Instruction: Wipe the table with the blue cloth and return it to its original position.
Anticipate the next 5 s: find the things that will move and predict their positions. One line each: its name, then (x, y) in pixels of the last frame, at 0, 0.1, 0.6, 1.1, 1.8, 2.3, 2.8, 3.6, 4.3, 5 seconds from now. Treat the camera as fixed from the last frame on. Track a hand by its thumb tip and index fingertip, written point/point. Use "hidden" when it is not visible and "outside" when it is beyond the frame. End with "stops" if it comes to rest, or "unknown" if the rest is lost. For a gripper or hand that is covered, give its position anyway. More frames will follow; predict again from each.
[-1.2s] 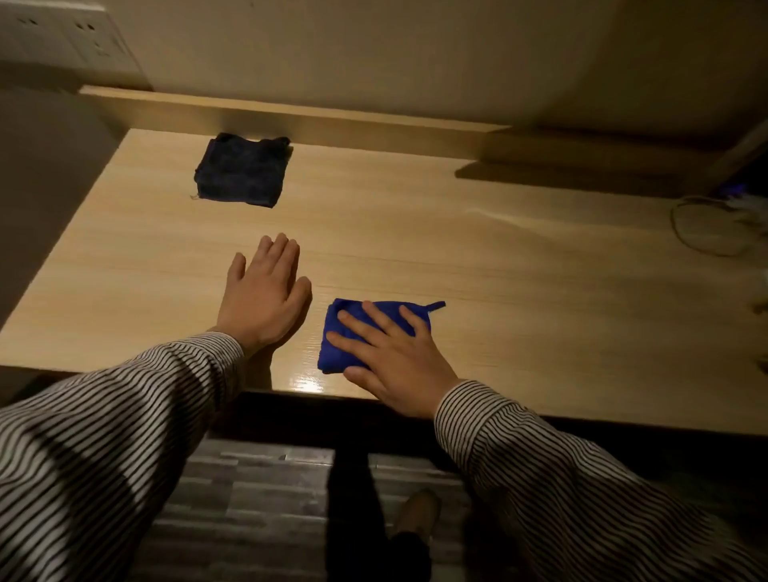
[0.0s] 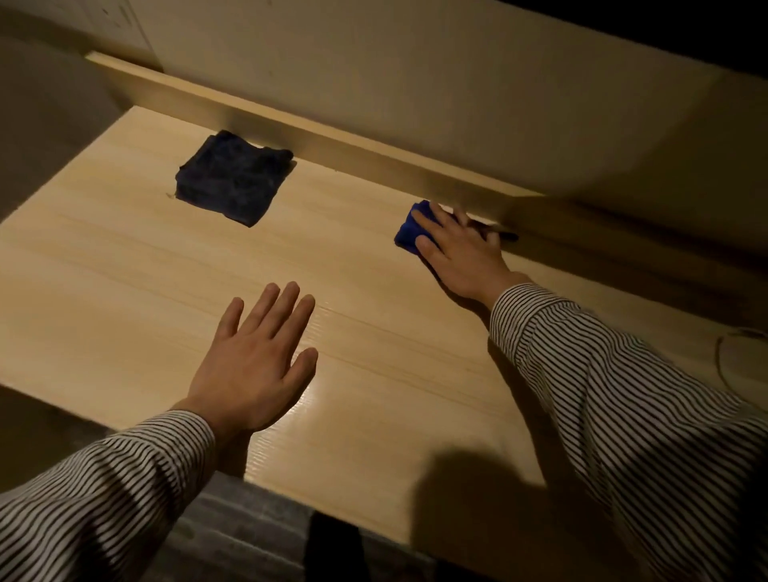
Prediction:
bright blue cloth: (434, 232) (433, 231) (433, 277) (390, 398) (360, 475) (472, 236) (474, 274) (423, 472) (118, 497) (0, 186)
left hand: (310, 345)/(306, 292) (311, 345)/(306, 292) (312, 344)/(307, 291) (310, 343)/(305, 291) (310, 346)/(306, 293) (309, 345)/(305, 292) (311, 344)/(306, 291) (310, 349)/(305, 296) (117, 464)/(161, 459) outside
right hand: (421, 240)/(419, 213) (418, 239)/(414, 213) (413, 298)/(405, 261) (364, 431)/(356, 376) (354, 495)/(342, 453) (466, 247)/(462, 226) (451, 295)/(443, 262) (394, 508)/(384, 449) (97, 564)/(140, 475) (52, 150)/(60, 172)

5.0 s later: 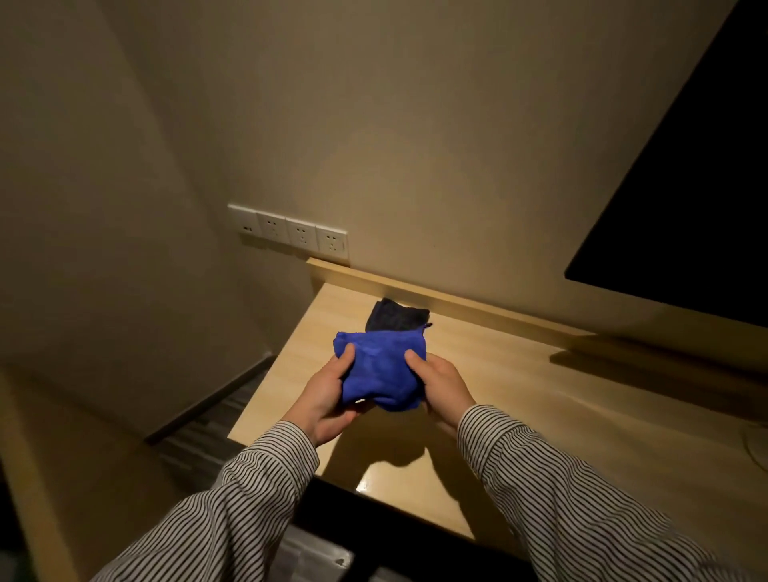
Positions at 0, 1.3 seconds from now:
bright blue cloth: (382, 368) (339, 304)
left hand: (356, 346)/(369, 349) (335, 317)/(337, 297)
right hand: (406, 354)/(395, 358) (334, 315)/(355, 299)

